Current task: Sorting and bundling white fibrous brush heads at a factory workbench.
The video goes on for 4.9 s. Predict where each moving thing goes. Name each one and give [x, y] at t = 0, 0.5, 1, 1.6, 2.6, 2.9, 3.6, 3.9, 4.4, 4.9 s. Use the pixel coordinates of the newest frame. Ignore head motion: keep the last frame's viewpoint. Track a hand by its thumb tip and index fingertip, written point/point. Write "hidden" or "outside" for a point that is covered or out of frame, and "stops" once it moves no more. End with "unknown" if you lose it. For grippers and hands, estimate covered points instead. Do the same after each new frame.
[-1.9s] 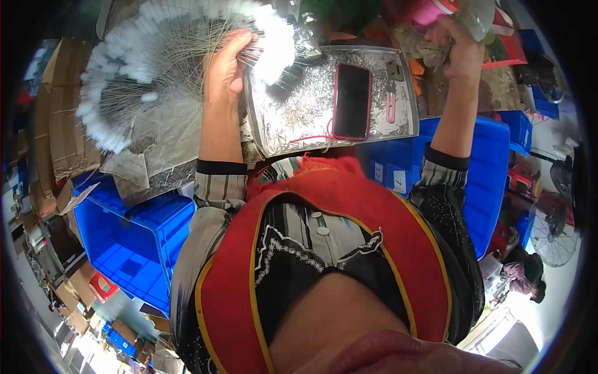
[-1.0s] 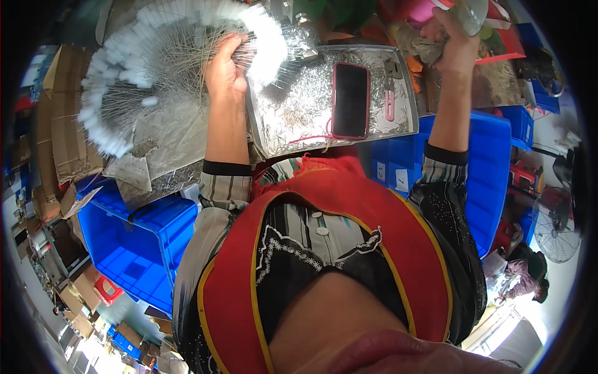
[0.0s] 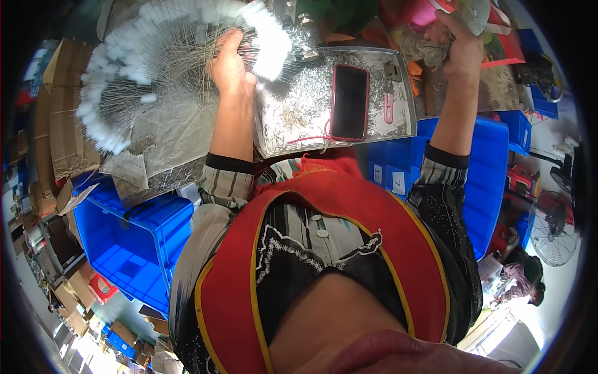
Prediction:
cloth-wrapped machine hand crank: [449, 34] [449, 31] [436, 34] [447, 34] [447, 34] [437, 35] [450, 33] [441, 37] [447, 35] [441, 37]
left hand: [240, 32]/[236, 31] [236, 32]/[232, 32] [239, 28]/[236, 27] [243, 34]/[234, 27] [242, 31]/[233, 27] [243, 30]/[235, 26] [246, 26]/[237, 21] [251, 23]/[243, 19] [239, 30]/[230, 27] [247, 28]/[237, 25]
right hand: [443, 15]/[443, 24] [441, 14]/[441, 24] [419, 26]/[417, 29] [437, 18]/[436, 28] [440, 15]/[443, 28] [426, 24]/[425, 25] [441, 13]/[445, 28] [428, 27]/[431, 23] [437, 17]/[438, 28] [430, 25]/[427, 30]

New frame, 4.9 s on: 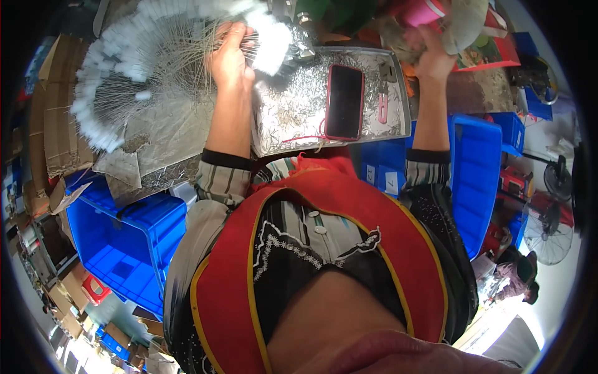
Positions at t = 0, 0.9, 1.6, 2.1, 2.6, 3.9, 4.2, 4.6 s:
right hand: [426, 26]/[422, 30] [434, 17]/[434, 27] [434, 24]/[430, 30] [435, 19]/[435, 28] [421, 28]/[419, 32] [437, 16]/[439, 28] [424, 27]/[421, 29] [437, 16]/[438, 28]

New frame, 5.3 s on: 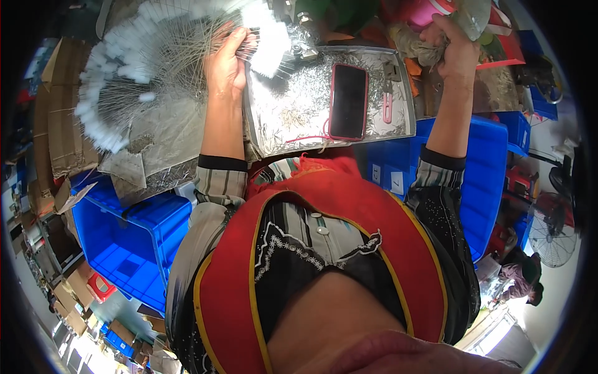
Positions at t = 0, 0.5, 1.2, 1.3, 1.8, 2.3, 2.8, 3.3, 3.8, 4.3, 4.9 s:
left hand: [242, 31]/[238, 26] [236, 30]/[228, 27] [237, 28]/[225, 27] [238, 27]/[225, 25] [250, 30]/[241, 26] [239, 30]/[230, 25] [240, 30]/[233, 25] [237, 28]/[231, 26] [239, 26]/[231, 23] [232, 28]/[226, 26] [241, 26]/[233, 25]
right hand: [438, 17]/[439, 28] [440, 16]/[441, 28] [440, 14]/[442, 27] [441, 14]/[445, 27] [436, 19]/[436, 28] [438, 17]/[440, 30] [425, 27]/[425, 28] [441, 16]/[442, 28] [431, 25]/[428, 30] [441, 14]/[443, 26] [433, 18]/[436, 28]

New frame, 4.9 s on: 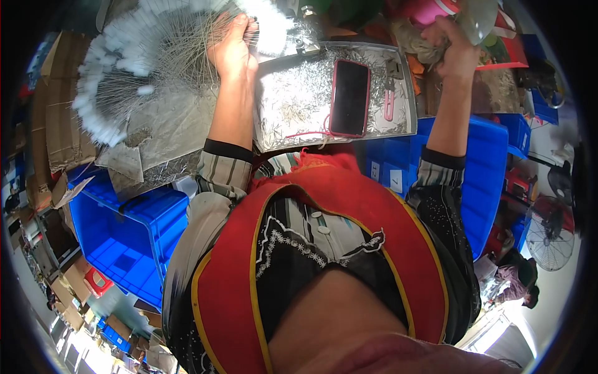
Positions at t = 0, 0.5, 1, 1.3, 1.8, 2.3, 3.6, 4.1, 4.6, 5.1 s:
left hand: [244, 19]/[236, 18] [240, 16]/[235, 16] [231, 13]/[227, 16] [229, 12]/[227, 15] [239, 7]/[241, 8] [241, 20]/[241, 18] [240, 18]/[240, 17] [242, 19]/[235, 15] [246, 15]/[237, 12] [241, 14]/[236, 12]

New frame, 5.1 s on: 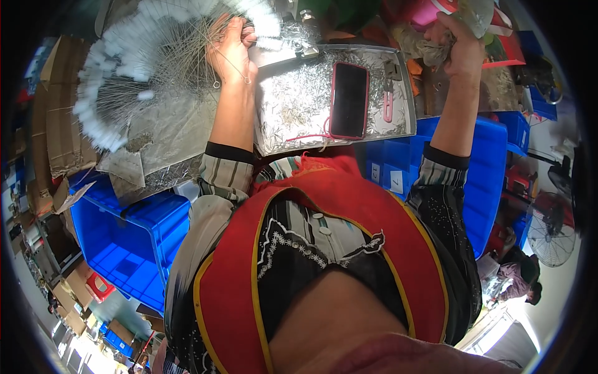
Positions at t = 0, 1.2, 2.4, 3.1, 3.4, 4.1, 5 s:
bunch of white wire-stemmed brushes: [251, 16] [254, 12] [249, 12] [248, 12] [246, 13] [245, 15] [233, 18]
left hand: [238, 19]/[234, 17] [246, 15]/[242, 16] [238, 14]/[235, 15] [243, 15]/[239, 18] [231, 15]/[232, 19] [231, 15]/[232, 18] [223, 26]/[229, 58]
right hand: [443, 16]/[446, 29] [428, 26]/[426, 28] [442, 15]/[444, 28] [439, 17]/[441, 27] [440, 17]/[442, 30] [441, 17]/[442, 31] [231, 56]/[229, 63]

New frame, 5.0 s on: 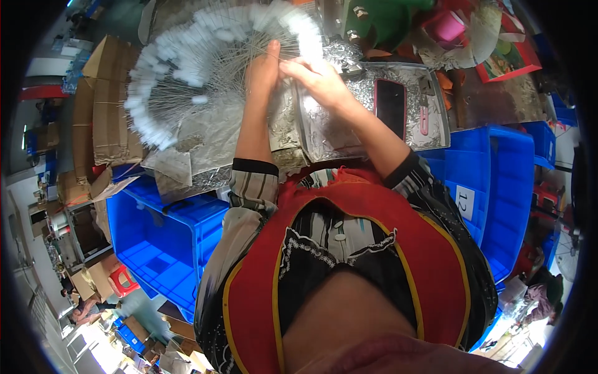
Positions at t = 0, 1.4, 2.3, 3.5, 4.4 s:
bunch of white wire-stemmed brushes: [285, 36] [236, 42] [158, 126] [218, 129] [213, 85]
left hand: [275, 42]/[280, 72] [245, 70]/[224, 56] [195, 109]/[189, 103] [218, 116]/[212, 110] [236, 122]/[224, 120]
right hand: [287, 68]/[284, 75] [244, 58]/[240, 64] [219, 90]/[213, 74] [183, 86]/[162, 71] [214, 109]/[197, 90]

